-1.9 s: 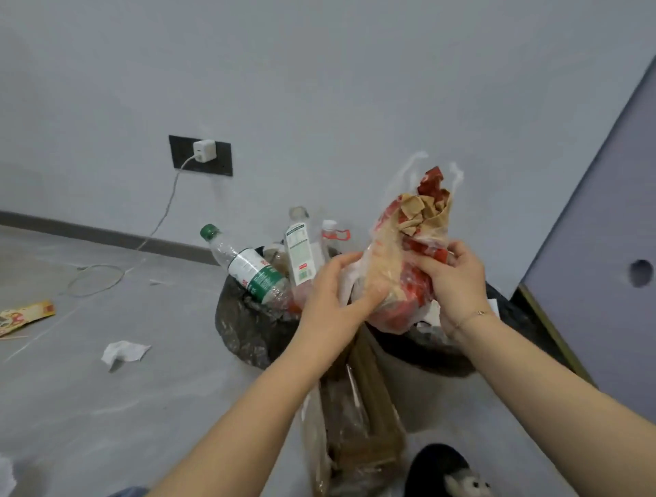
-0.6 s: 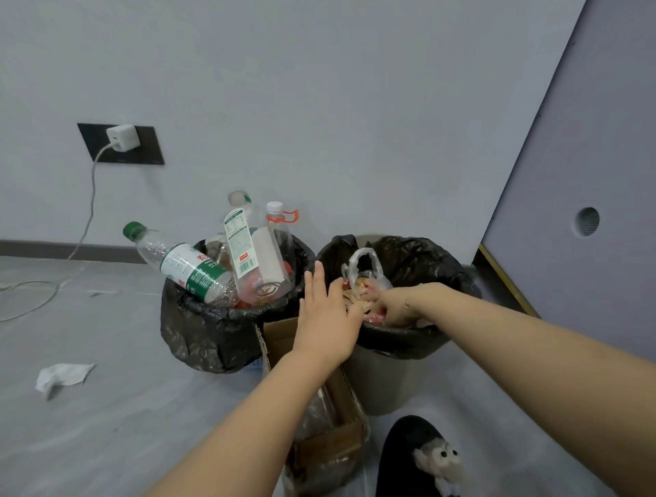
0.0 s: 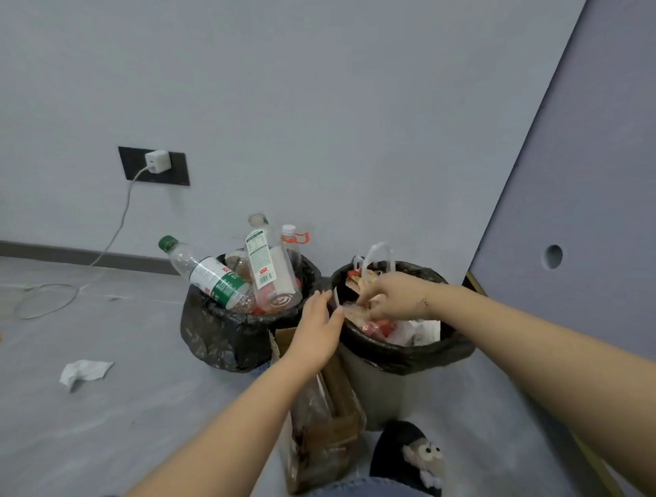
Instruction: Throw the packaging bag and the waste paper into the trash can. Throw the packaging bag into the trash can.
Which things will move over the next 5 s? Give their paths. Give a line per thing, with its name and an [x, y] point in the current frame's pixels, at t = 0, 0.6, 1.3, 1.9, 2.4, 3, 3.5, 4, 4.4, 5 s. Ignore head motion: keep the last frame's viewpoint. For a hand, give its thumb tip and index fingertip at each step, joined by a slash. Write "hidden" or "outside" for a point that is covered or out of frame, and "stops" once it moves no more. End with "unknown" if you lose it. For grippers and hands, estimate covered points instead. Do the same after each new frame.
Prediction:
clear plastic bag stuffed with red and brown wrappers: [371, 305] [368, 272] stops
yellow snack packet: outside outside outside outside outside outside [23, 381] [41, 383] [54, 380] [64, 369]
crumpled white tissue: [85, 372] [85, 372] [85, 372] [85, 372] [85, 372] [52, 403] [17, 436] [17, 439] [32, 435] [48, 419]
left hand: [341, 304]/[329, 286] [64, 371]/[101, 343] outside outside outside outside outside outside outside outside
right hand: [365, 312]/[355, 303] [140, 357]/[117, 351] [23, 394]/[23, 393] [36, 411]/[38, 390] [43, 397]/[49, 374] [22, 361]/[28, 368] [36, 388]/[29, 383] [49, 388]/[44, 386] [64, 383]/[59, 379] [73, 372]/[71, 367]

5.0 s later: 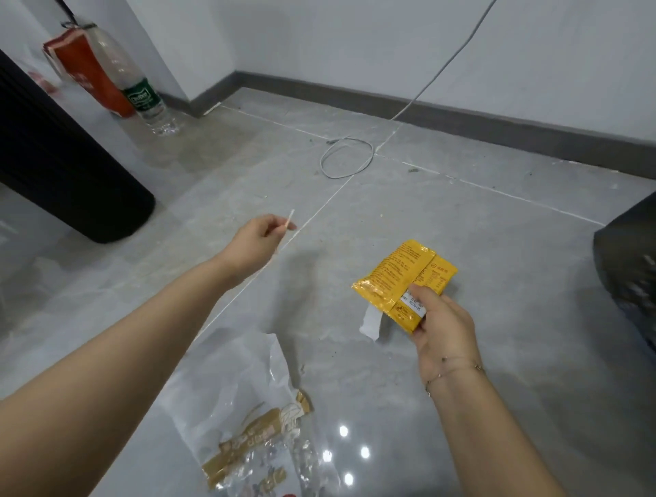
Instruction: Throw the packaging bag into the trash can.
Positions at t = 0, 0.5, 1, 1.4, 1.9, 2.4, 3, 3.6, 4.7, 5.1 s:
crumpled white tissue: [371, 323] outside hidden hidden hidden hidden hidden hidden hidden hidden
cotton swab: [289, 219] outside hidden hidden hidden hidden hidden hidden hidden hidden
white and tan packaging bag with red logo: [246, 420] [246, 420] [246, 420] [246, 420] [246, 420] [246, 420] [246, 420] [261, 421] [280, 473] [270, 468]
left hand: [282, 225]/[292, 228] outside unknown

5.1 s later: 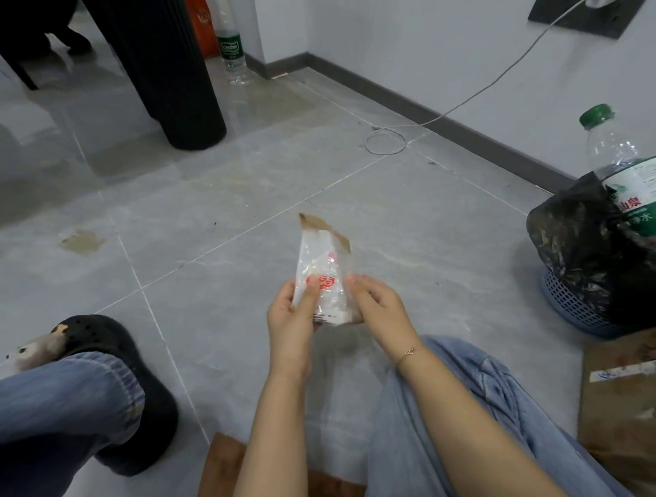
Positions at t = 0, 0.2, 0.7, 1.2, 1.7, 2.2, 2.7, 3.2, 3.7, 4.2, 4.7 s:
white and tan packaging bag with red logo: [325, 275] [353, 276] [369, 273] [371, 260] [379, 270] [578, 261] hidden outside outside outside outside
left hand: [319, 279]/[321, 275] [353, 285]/[360, 280] [352, 292]/[358, 282] [358, 280]/[361, 272] [359, 285]/[333, 283] [522, 261]/[506, 241] outside outside outside outside outside
right hand: [346, 277]/[338, 284] [357, 265]/[345, 287] [383, 264]/[375, 267] [382, 257]/[358, 257] [376, 265]/[374, 255] [585, 255]/[617, 244] unknown

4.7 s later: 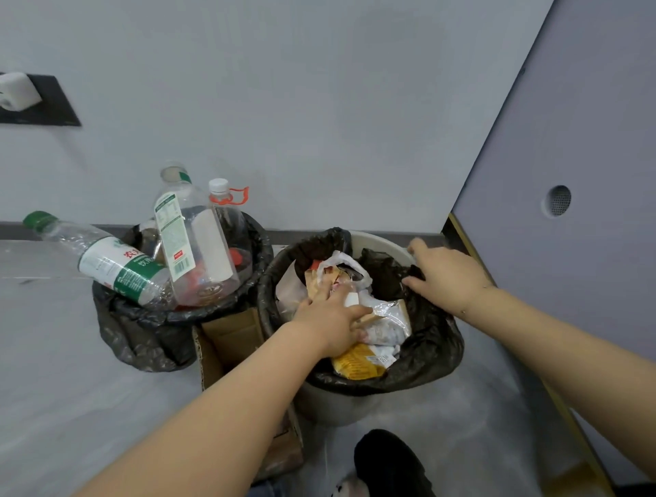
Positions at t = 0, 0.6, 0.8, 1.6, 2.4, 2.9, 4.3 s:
white and tan packaging bag with red logo: [381, 321] [382, 322] [384, 321] [378, 329] [346, 308] [360, 334] [366, 359]
black bin liner: [395, 323] [394, 314] [392, 313] [386, 309] [403, 335] stops
left hand: [366, 327]/[370, 304] [371, 332]/[371, 304] [372, 334]/[371, 307] [362, 349]/[366, 317] [304, 318]/[307, 279] [317, 332]/[318, 298] [207, 413]/[215, 412]
right hand: [402, 275]/[411, 252] [447, 311]/[449, 321] [446, 230]/[438, 227] [378, 257]/[382, 276] [340, 289]/[333, 281] [376, 360]/[361, 376] [258, 376]/[246, 361]

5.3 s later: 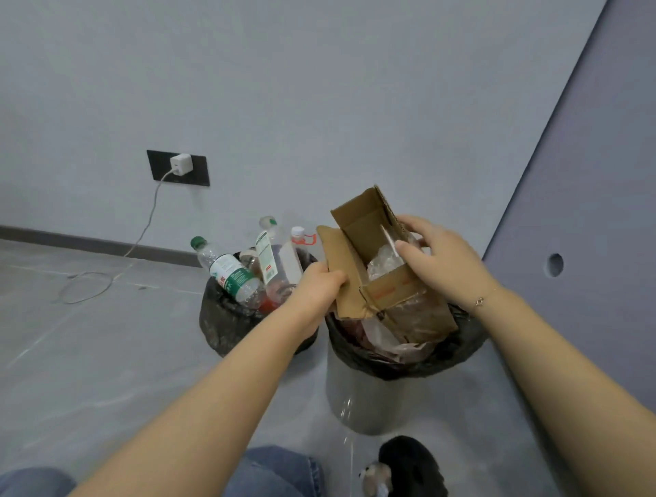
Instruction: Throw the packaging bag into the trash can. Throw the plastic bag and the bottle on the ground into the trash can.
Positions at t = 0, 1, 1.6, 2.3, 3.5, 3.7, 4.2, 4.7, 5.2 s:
open cardboard box: [387, 268] [397, 295] hidden hidden hidden hidden hidden hidden hidden
left hand: [341, 279]/[354, 275] [256, 324]/[271, 315] outside outside outside unknown
right hand: [398, 240]/[392, 212] [287, 272]/[281, 249] outside outside outside outside unknown

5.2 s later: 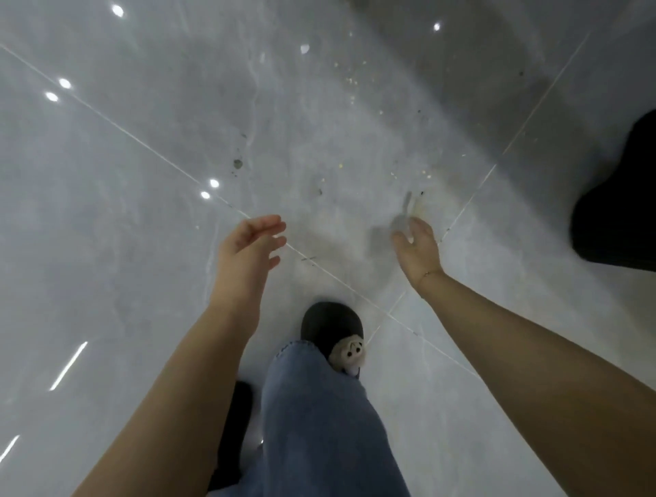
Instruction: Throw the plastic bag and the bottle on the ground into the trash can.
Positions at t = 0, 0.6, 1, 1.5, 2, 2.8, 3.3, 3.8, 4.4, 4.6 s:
small translucent yellowish sachet: [415, 207] hidden hidden hidden hidden outside outside outside outside outside

